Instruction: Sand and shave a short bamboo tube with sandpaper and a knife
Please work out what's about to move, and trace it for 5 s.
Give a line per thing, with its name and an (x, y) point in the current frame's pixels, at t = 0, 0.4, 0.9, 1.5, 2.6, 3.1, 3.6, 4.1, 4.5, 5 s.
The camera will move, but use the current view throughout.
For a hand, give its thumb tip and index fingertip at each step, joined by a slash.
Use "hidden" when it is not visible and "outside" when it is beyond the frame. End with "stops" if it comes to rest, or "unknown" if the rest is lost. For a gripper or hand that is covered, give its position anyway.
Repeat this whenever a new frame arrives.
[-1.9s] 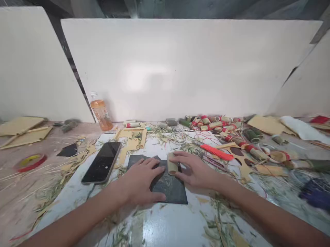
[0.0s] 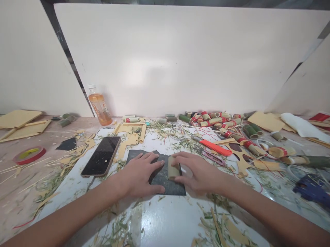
short bamboo tube: (173, 167) (174, 162) (174, 175) (175, 162) (177, 165) (174, 164) (172, 164) (171, 165) stops
left hand: (164, 191)/(165, 163) (165, 190)/(164, 163) (165, 189)/(164, 162) (166, 187)/(164, 160) (171, 195)/(171, 200) (158, 185)/(160, 161) (159, 188)/(160, 159) stops
right hand: (176, 177)/(173, 169) (178, 173)/(173, 164) (178, 184)/(167, 172) (179, 170)/(173, 162) (177, 171)/(171, 162) (173, 170)/(168, 159) (175, 174)/(170, 163) (174, 176)/(170, 166) (174, 178)/(169, 166) (172, 175)/(169, 167)

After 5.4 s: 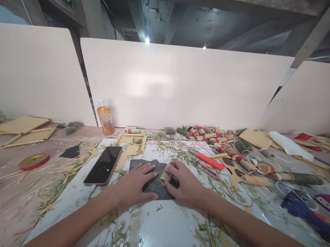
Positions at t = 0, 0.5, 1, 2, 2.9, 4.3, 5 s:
short bamboo tube: (167, 175) (169, 175) (168, 175) (167, 182) (173, 171) (173, 170) (168, 180)
right hand: (167, 182)/(165, 177) (170, 185)/(168, 176) (170, 185)/(167, 175) (171, 188)/(168, 180) (174, 181)/(169, 172) (173, 177)/(171, 169) (172, 182)/(168, 175)

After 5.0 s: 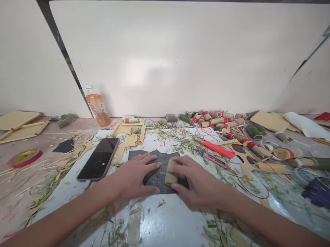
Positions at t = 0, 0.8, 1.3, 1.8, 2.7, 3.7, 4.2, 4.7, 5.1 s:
short bamboo tube: (172, 173) (174, 161) (172, 164) (176, 159) (172, 163) stops
right hand: (176, 175)/(172, 167) (177, 173)/(172, 167) (174, 173)/(168, 161) (175, 173)/(171, 163) (174, 173)/(172, 164) (174, 176)/(169, 165) (176, 170)/(173, 161) (175, 171)/(174, 162) (175, 175)/(171, 165)

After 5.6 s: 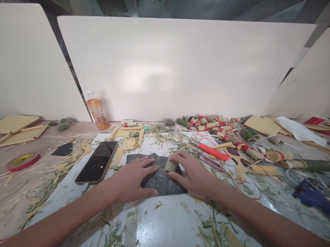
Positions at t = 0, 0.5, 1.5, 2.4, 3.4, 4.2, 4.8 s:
black smartphone: (97, 162) (97, 162) (97, 162) (97, 162) (100, 162) (99, 162) (124, 142)
left hand: (158, 195)/(159, 166) (158, 194)/(159, 166) (158, 194)/(159, 166) (141, 155)/(137, 140) (109, 146)/(106, 134) (113, 149)/(103, 138) (137, 158)/(117, 126)
right hand: (171, 173)/(168, 163) (170, 180)/(163, 165) (170, 174)/(165, 164) (170, 172)/(166, 159) (170, 172)/(165, 160) (170, 171)/(164, 160) (148, 192)/(152, 155)

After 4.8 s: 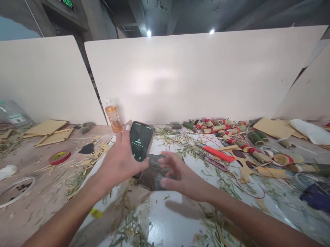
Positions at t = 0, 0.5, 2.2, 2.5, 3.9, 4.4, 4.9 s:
black smartphone: (140, 143) (168, 153) (119, 159) stops
left hand: (150, 156)/(133, 130) (165, 145)/(168, 132) (117, 149)/(120, 147) (121, 143)/(121, 144) (122, 148)/(122, 143) unknown
right hand: (159, 182)/(161, 154) (162, 172)/(166, 149) (191, 155)/(188, 145) (191, 156)/(189, 145) (192, 155)/(189, 146) stops

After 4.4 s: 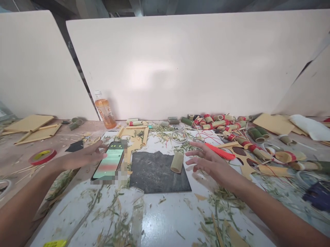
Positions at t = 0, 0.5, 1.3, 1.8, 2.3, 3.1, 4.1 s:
short bamboo tube: (177, 163) (177, 163) (176, 163) (177, 163) (177, 168) (177, 167) (174, 175)
right hand: (193, 156)/(190, 144) (192, 157)/(190, 146) (178, 171)/(173, 165) (179, 170)/(174, 164) (180, 178)/(173, 169) (179, 176)/(176, 165) (176, 177)/(171, 166)

